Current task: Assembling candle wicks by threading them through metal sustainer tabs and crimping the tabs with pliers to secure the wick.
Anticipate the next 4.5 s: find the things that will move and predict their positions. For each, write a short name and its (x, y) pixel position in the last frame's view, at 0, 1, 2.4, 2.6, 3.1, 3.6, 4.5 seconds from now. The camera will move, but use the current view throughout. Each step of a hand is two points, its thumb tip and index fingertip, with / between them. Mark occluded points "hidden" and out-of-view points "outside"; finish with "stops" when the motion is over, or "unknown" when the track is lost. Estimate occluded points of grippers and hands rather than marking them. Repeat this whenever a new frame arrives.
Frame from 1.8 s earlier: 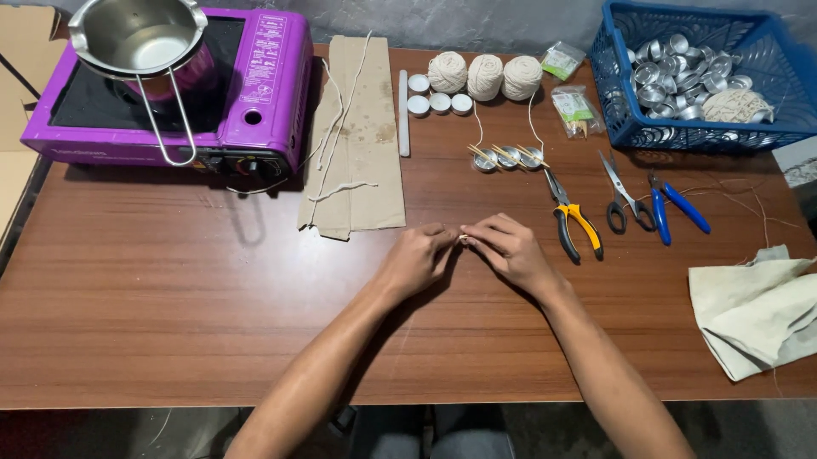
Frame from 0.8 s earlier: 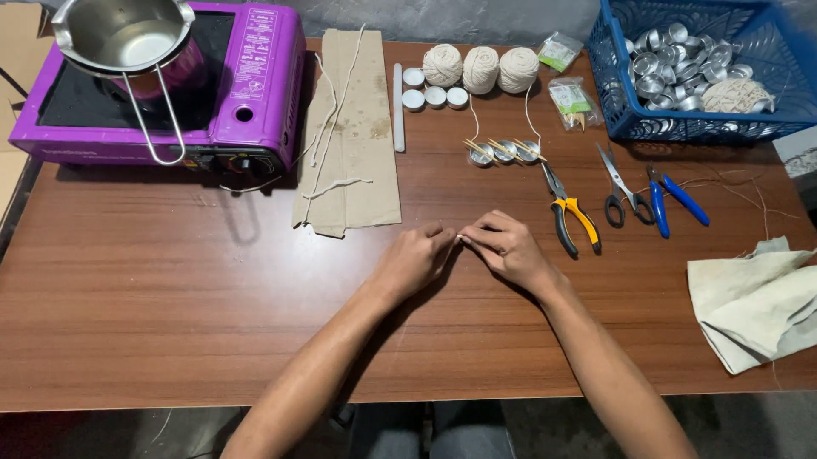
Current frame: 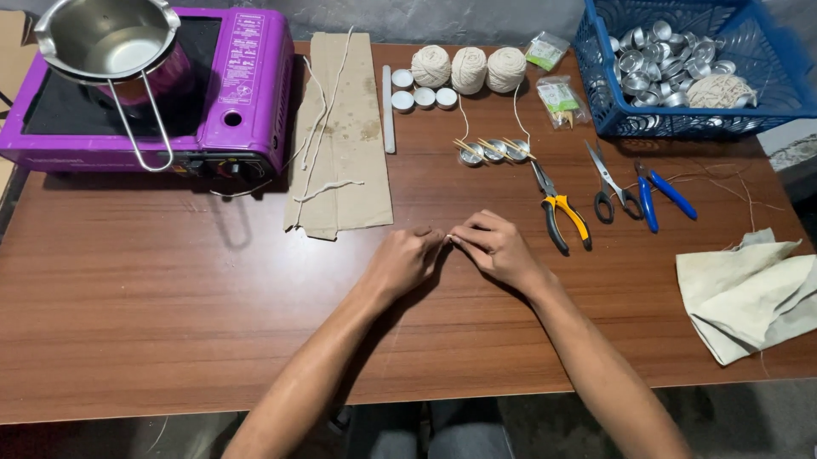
blue-handled wire cutters: (655, 193) (655, 193) (655, 193) (655, 193) (653, 195) (726, 162) (661, 198)
right hand: (453, 238)/(447, 235) (528, 192)/(525, 191) (597, 221)/(599, 212) (636, 196)/(635, 192) (665, 208)/(671, 190) (729, 179)/(736, 163) (634, 212)/(631, 202)

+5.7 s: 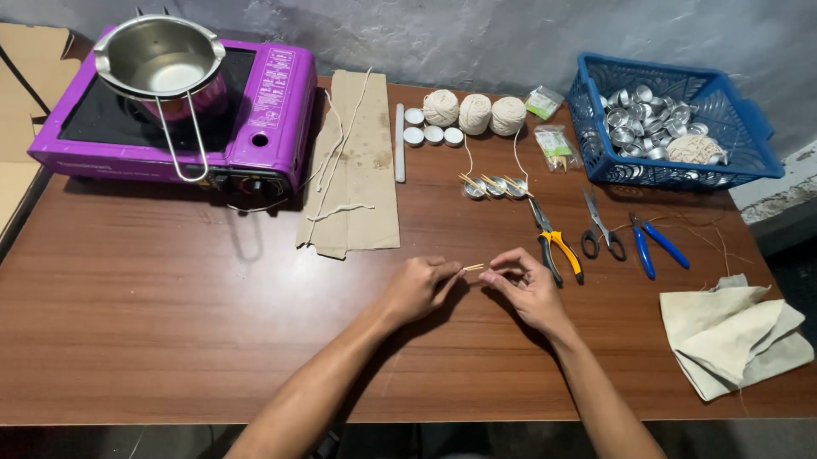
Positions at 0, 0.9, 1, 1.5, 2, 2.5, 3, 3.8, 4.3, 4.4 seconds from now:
pair of short wooden sticks: (471, 268) (479, 274) (480, 274) (484, 273) (482, 272) (483, 275) (482, 274) (486, 277) stops
left hand: (459, 277)/(463, 277) (457, 286)/(470, 275) (458, 284)/(470, 274) (464, 283)/(472, 279) (466, 285)/(470, 283) (468, 285)/(471, 288) (467, 283)/(475, 284) stops
right hand: (487, 275)/(491, 262) (475, 278)/(472, 264) (476, 279)/(473, 264) (478, 283)/(475, 268) (482, 273)/(477, 267) (482, 284)/(476, 276) (481, 285)/(474, 275) (477, 288)/(472, 281) stops

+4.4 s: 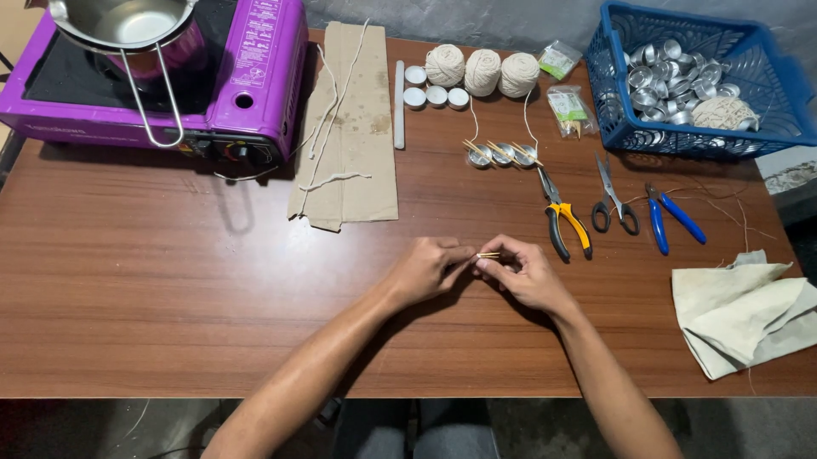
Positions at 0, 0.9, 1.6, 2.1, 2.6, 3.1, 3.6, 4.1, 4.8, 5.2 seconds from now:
right hand: (478, 262)/(476, 258) (483, 264)/(477, 262) (491, 261)/(490, 269) (489, 254)/(484, 260) (493, 259)/(493, 268) (484, 253)/(479, 237) (479, 261)/(481, 255) (488, 260)/(491, 246) (487, 264)/(484, 255) (478, 266)/(472, 261)

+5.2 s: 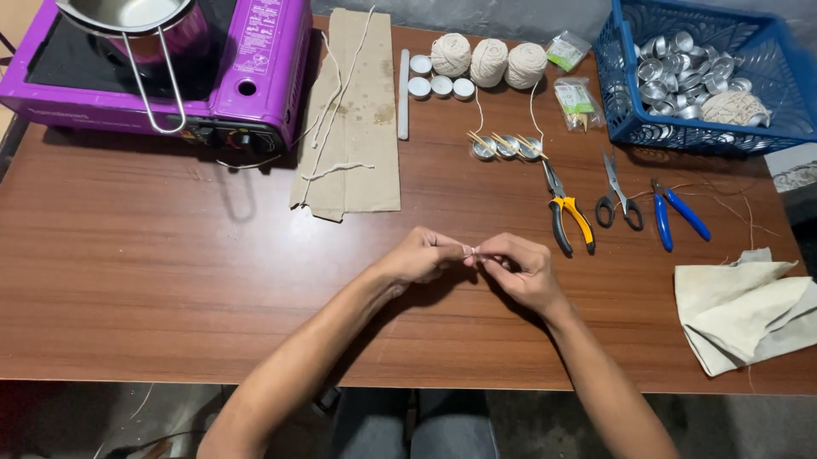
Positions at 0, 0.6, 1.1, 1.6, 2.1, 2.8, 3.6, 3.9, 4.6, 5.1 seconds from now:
yellow and black needle-nose pliers: (563, 203) (563, 203) (563, 203) (563, 203) (563, 203) (563, 203) (563, 203) (563, 203) (563, 209) (542, 301)
left hand: (470, 252)/(474, 261) (466, 255)/(471, 264) (465, 256)/(474, 261) (470, 258)/(478, 268) (461, 245)/(472, 243) (467, 256)/(478, 260) (463, 252)/(466, 260) (466, 248)/(472, 254) (457, 242)/(460, 255) (480, 252)/(482, 273)
right hand: (476, 258)/(470, 253) (481, 265)/(475, 263) (474, 260)/(475, 253) (479, 261)/(474, 258) (483, 255)/(485, 234) (469, 256)/(467, 248) (477, 252)/(473, 251) (477, 250)/(471, 248) (562, 221)/(572, 226) (571, 323)/(543, 342)

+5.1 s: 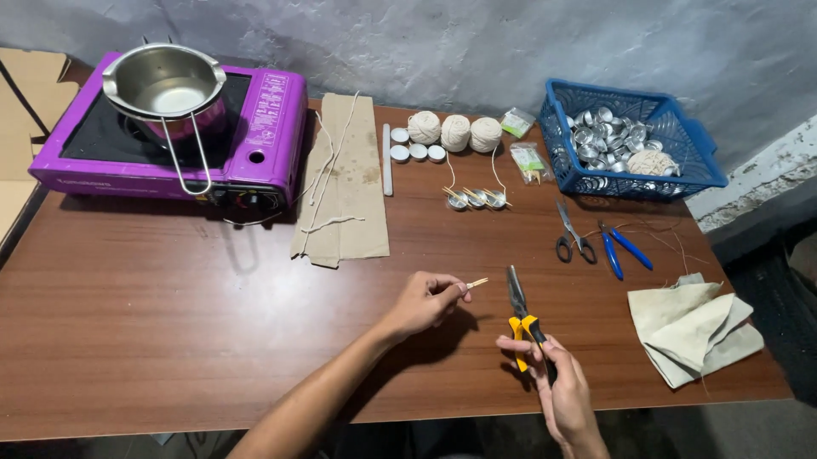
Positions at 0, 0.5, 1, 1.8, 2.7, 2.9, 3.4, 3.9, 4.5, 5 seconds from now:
yellow and black needle-nose pliers: (523, 323) (499, 336) (486, 334) (488, 334) (488, 335) (489, 335) (493, 332) (489, 329) stops
right hand: (550, 344)/(529, 363) (512, 351)/(482, 341) (498, 346)/(462, 359) (501, 347)/(466, 364) (502, 347)/(466, 364) (501, 350)/(480, 344) (493, 359)/(484, 348) (484, 348)/(490, 349) (495, 360)/(476, 350) (491, 361)/(478, 351)

